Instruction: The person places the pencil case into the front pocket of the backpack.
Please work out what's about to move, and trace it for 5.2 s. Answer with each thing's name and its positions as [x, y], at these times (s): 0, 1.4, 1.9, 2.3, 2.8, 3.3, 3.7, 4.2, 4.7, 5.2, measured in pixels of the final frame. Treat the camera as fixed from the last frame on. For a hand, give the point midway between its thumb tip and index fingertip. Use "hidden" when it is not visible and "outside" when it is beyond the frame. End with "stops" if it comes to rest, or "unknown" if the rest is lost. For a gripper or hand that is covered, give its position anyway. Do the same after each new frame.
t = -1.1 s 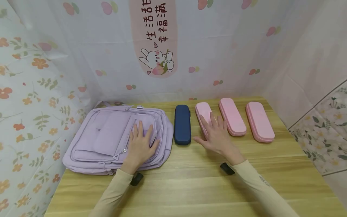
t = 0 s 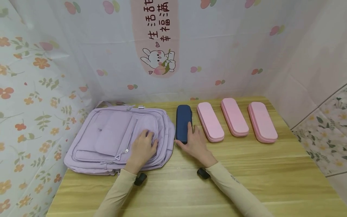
navy blue pencil case: [184, 124] [186, 120] [176, 122] [163, 131] [151, 142] [141, 144] [138, 143] stops
left hand: [156, 138] [147, 133] [139, 128] [132, 124] [126, 120] [124, 120] [120, 120] stops
right hand: [185, 132] [191, 132] [185, 135] [175, 143] [166, 148] [157, 147] [152, 143] [147, 143] [146, 141] [155, 136]

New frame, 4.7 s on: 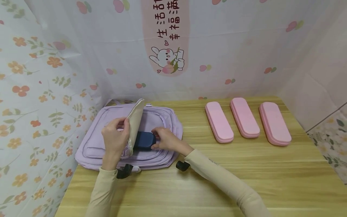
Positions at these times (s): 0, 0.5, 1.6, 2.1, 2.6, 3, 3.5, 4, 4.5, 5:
pink pencil case: [220, 122] [220, 122] [220, 122] [220, 122] [219, 121] [219, 121] [218, 121] [205, 119] [186, 123] [169, 128]
right hand: [153, 140] [162, 136] [211, 128] [222, 129] [227, 134] [227, 136] [225, 135] [216, 133] [201, 135] [187, 138]

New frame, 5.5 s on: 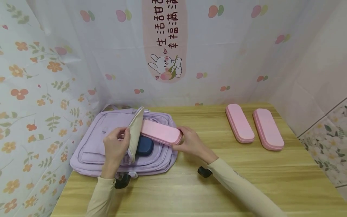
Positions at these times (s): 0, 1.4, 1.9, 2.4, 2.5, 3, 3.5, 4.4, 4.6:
pink pencil case: [159, 131] [151, 127] stops
right hand: [175, 137] [161, 129] [157, 129] [156, 129] [156, 129] [158, 128] [173, 125] [204, 124] [211, 125]

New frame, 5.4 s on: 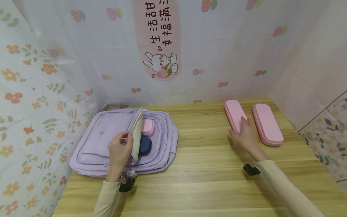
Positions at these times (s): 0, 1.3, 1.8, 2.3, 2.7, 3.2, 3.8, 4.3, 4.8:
pink pencil case: [237, 118] [238, 118] [227, 117] [212, 118] [202, 123] [189, 129] [171, 141] [169, 141] [161, 140]
left hand: [131, 133] [131, 134] [132, 134] [132, 134] [133, 134] [135, 134] [135, 135] [131, 129] [131, 126]
right hand: [239, 124] [247, 130] [238, 129] [224, 131] [216, 135] [204, 140] [190, 150] [190, 146] [184, 141]

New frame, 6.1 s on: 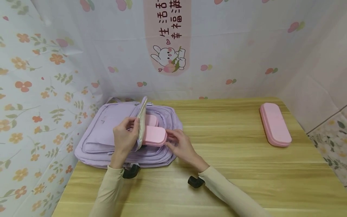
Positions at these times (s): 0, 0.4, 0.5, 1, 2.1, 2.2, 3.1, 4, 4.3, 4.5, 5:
left hand: [139, 120] [139, 120] [139, 120] [141, 121] [145, 123] [145, 124] [148, 125] stops
right hand: [166, 138] [161, 136] [160, 135] [155, 135] [182, 134] [187, 134] [225, 126] [271, 127] [276, 129] [280, 132] [281, 135]

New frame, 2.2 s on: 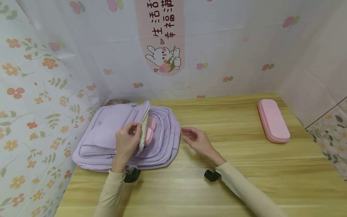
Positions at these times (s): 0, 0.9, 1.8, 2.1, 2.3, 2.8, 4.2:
pink pencil case: [274, 121] [274, 121] [274, 121] [272, 120] [272, 119] [272, 120] [241, 113]
right hand: [184, 134] [222, 125] [269, 123] [274, 126] [278, 129] [280, 132] [253, 126]

